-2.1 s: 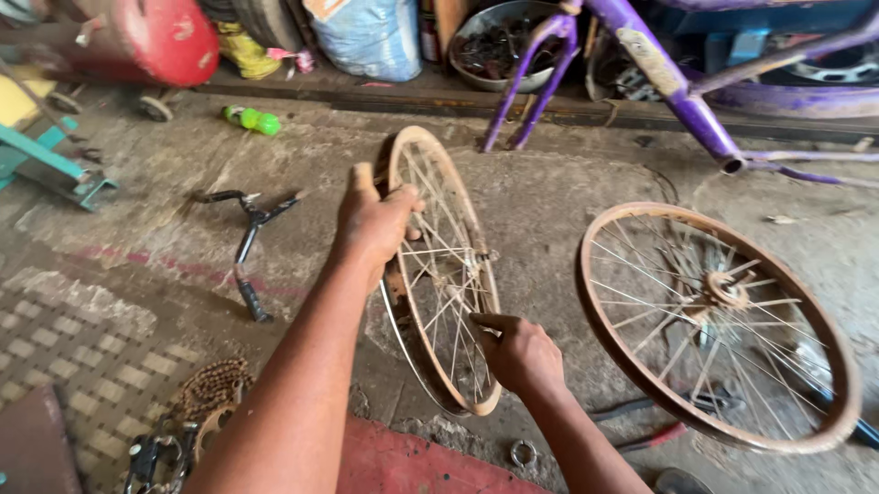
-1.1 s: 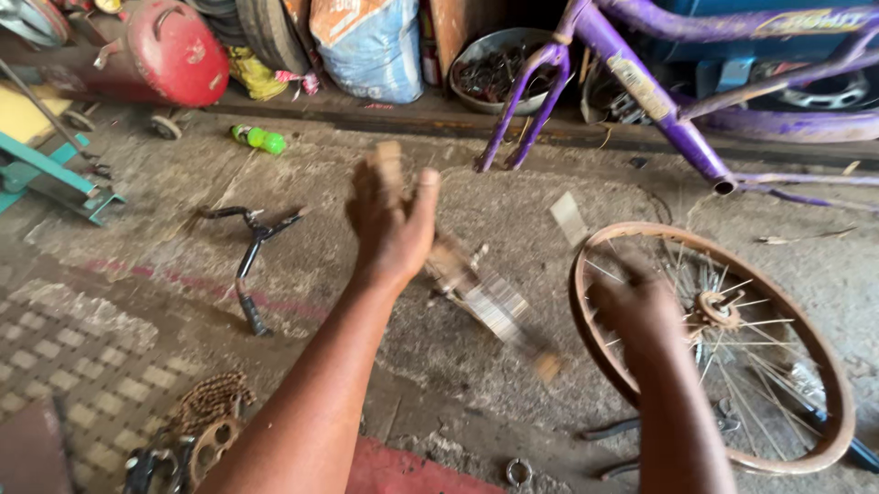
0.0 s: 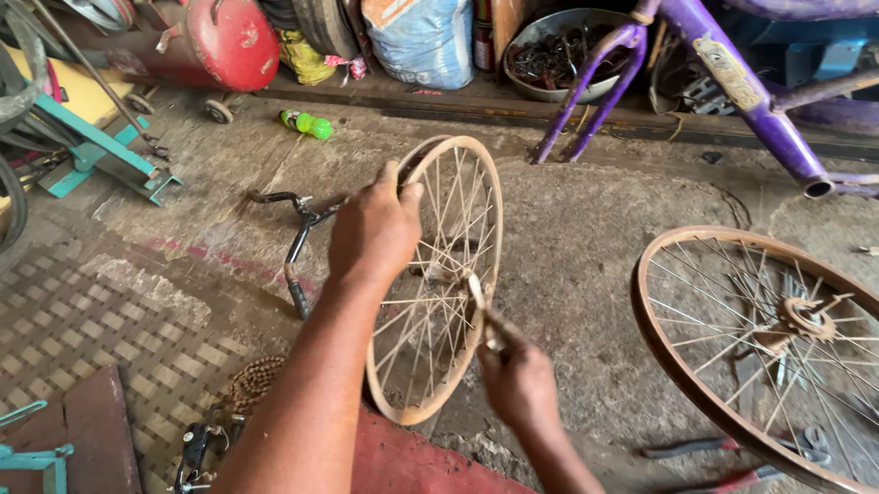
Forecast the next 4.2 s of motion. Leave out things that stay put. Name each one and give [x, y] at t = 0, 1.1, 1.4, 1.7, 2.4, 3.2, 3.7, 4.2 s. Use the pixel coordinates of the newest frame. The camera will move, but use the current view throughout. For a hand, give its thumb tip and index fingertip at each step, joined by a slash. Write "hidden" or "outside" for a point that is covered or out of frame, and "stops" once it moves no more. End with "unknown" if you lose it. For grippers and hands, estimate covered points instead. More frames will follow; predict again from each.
rusty spoked bicycle wheel: [434, 279] [440, 280] [447, 279] [433, 265] [433, 248] [441, 256] [417, 276] [412, 270]
white toothbrush: [483, 310] [480, 316] [540, 282] [512, 309] [495, 289] [471, 280] [493, 300] [421, 329]
left hand: [411, 186]/[387, 168] [424, 192]/[398, 173] [437, 207]/[416, 190] [426, 197]/[396, 186] [425, 187]/[395, 182] [448, 192]/[422, 179] [388, 186]/[363, 163] [377, 178]/[356, 156]
right hand: [489, 334]/[495, 297] [483, 344]/[490, 311] [537, 320]/[535, 313] [525, 323]/[514, 327] [509, 295]/[512, 297] [483, 277]/[491, 281] [502, 325]/[496, 311] [434, 360]/[428, 347]

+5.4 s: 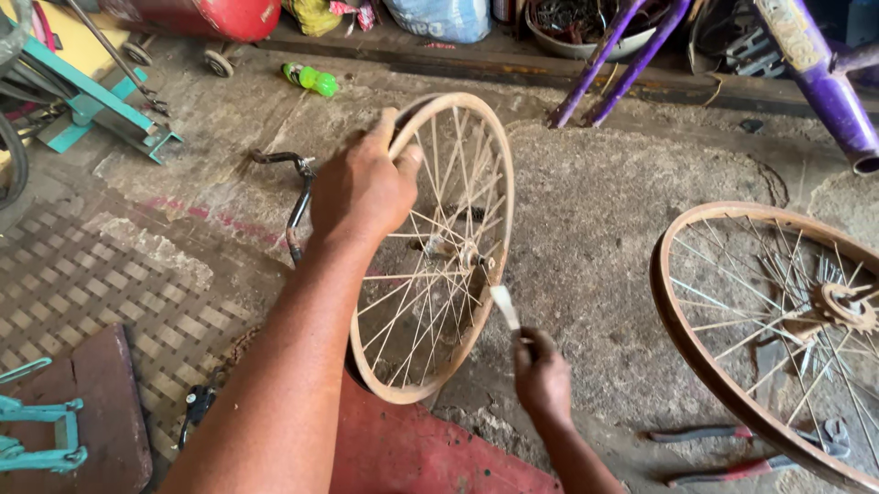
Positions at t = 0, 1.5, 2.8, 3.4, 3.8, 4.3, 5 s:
rusty spoked bicycle wheel: [433, 247] [485, 243] [489, 223] [454, 230] [446, 233] [448, 234] [464, 232]
white toothbrush: [512, 320] [484, 338] [539, 305] [499, 335] [464, 366] [456, 380] [444, 369]
left hand: [410, 150]/[382, 106] [494, 156]/[477, 109] [442, 178]/[410, 178] [425, 151]/[403, 169] [418, 151]/[390, 165] [421, 150]/[395, 166] [455, 145]/[429, 158]
right hand: [517, 353]/[514, 342] [492, 367]/[480, 355] [546, 319]/[546, 309] [500, 351]/[491, 342] [471, 372]/[464, 361] [468, 393]/[459, 377] [456, 381]/[443, 360]

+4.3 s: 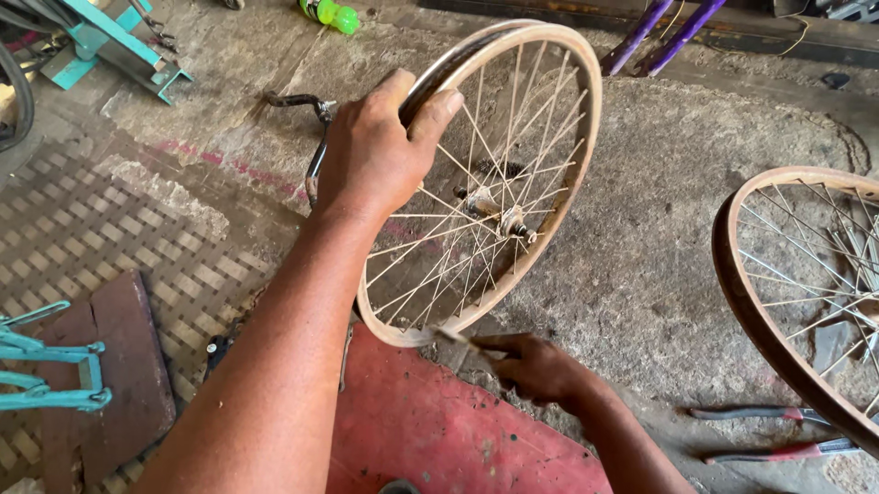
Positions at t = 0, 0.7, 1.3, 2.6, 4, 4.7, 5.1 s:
rusty spoked bicycle wheel: [479, 195] [497, 193] [500, 189] outside [328, 120] hidden outside
white toothbrush: [474, 349] [461, 337] [480, 333] outside hidden hidden hidden
left hand: [453, 93]/[421, 113] [494, 89]/[462, 105] [493, 91]/[462, 104] outside [408, 139]/[324, 143] unknown
right hand: [487, 363]/[477, 346] [474, 350]/[460, 328] [495, 350]/[483, 345] outside/[667, 12] outside unknown

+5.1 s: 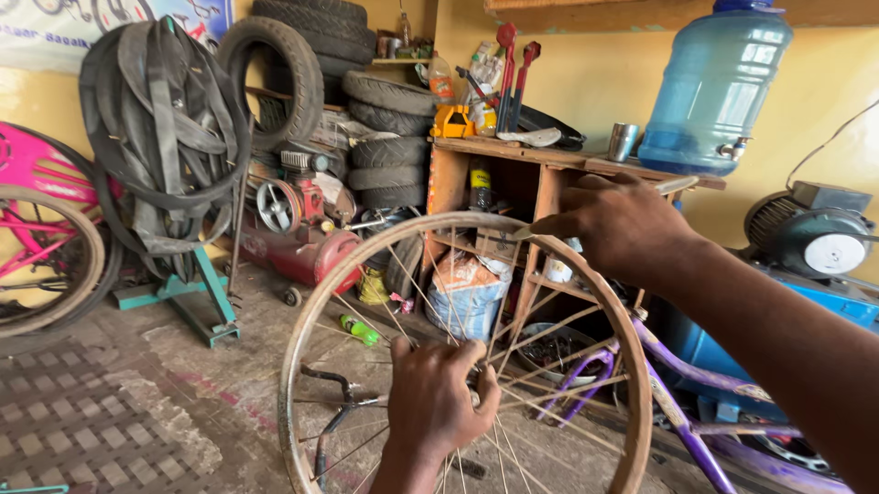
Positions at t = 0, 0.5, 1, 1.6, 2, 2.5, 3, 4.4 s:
rusty spoked bicycle wheel: [466, 384] [441, 373] [401, 361] [402, 335] [418, 346] [481, 330] [500, 390] [501, 379]
white toothbrush: [604, 209] [657, 288] outside [605, 356] [646, 353] [702, 349] [598, 397] [533, 402]
left hand: [491, 369]/[479, 357] [460, 339]/[444, 344] [433, 335]/[400, 359] [444, 332]/[408, 346] [412, 341]/[418, 350] [487, 350]/[446, 338] [435, 338]/[450, 359] [496, 366]/[498, 408]
right hand: [572, 234]/[531, 232] [638, 281]/[571, 267] [624, 468]/[596, 452] [617, 355]/[573, 336] [557, 491]/outside [693, 355]/[671, 349] [588, 402]/[583, 406] [509, 420]/[525, 421]

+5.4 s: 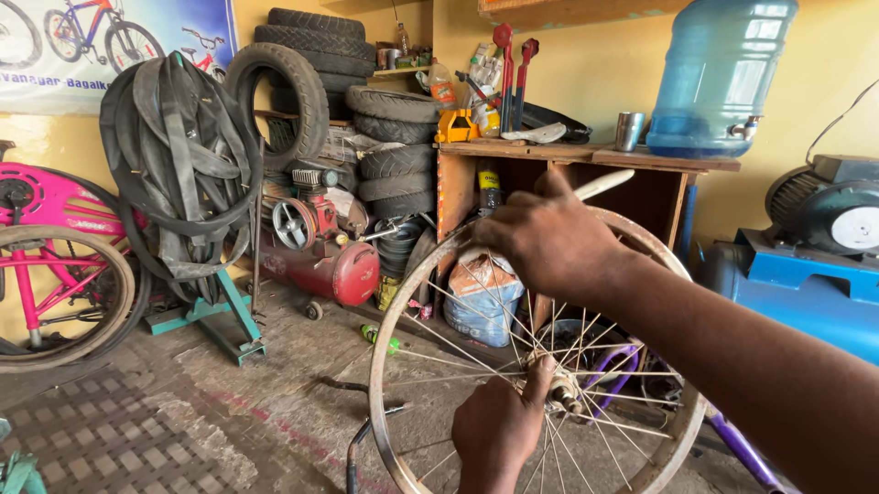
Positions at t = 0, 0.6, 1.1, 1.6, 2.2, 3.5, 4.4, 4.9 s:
rusty spoked bicycle wheel: [538, 370] [512, 362] [444, 332] [406, 327] [416, 321] [511, 338] [543, 356] [529, 364]
white toothbrush: [577, 195] [711, 205] [642, 387] [681, 376] [622, 440] [587, 388] [697, 356] [725, 408]
left hand: [546, 360]/[512, 416] [523, 358]/[497, 417] [449, 345]/[492, 358] [410, 357]/[456, 348] [442, 360]/[463, 357] [508, 371]/[512, 379] [542, 388]/[540, 391] [508, 360]/[528, 410]
right hand: [509, 245]/[481, 235] [619, 221]/[618, 218] [626, 390]/[618, 394] [630, 351]/[632, 346] [601, 428]/[595, 415] [589, 396]/[581, 388] [652, 356]/[637, 348] [729, 426]/[722, 390]

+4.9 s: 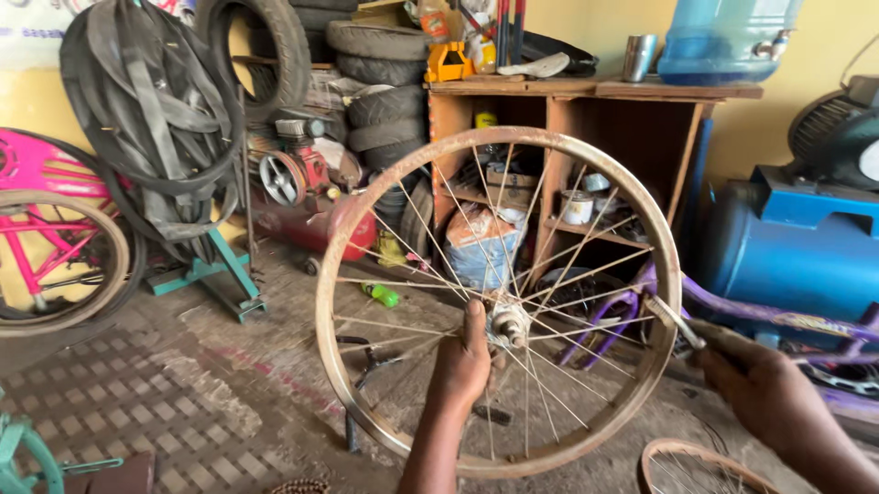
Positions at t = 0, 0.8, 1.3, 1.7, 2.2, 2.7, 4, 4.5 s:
rusty spoked bicycle wheel: [497, 305] [577, 301] [586, 294] [533, 295] [559, 305] [573, 300] [525, 283] [530, 279]
white toothbrush: [694, 339] [793, 323] [736, 331] [703, 332] [661, 324] [646, 321] [642, 313] [630, 320]
left hand: [475, 301]/[497, 350] [586, 318]/[615, 337] [572, 298]/[598, 311] [528, 299]/[566, 332] [550, 331]/[562, 363] [564, 337]/[575, 354] [535, 316]/[542, 344] [521, 325]/[534, 342]
right hand: [697, 355]/[692, 321] [800, 347]/[800, 318] [774, 375]/[769, 339] [727, 348]/[721, 325] [687, 332]/[691, 323] [664, 324]/[672, 320] [670, 318]/[673, 314] [662, 330]/[667, 323]

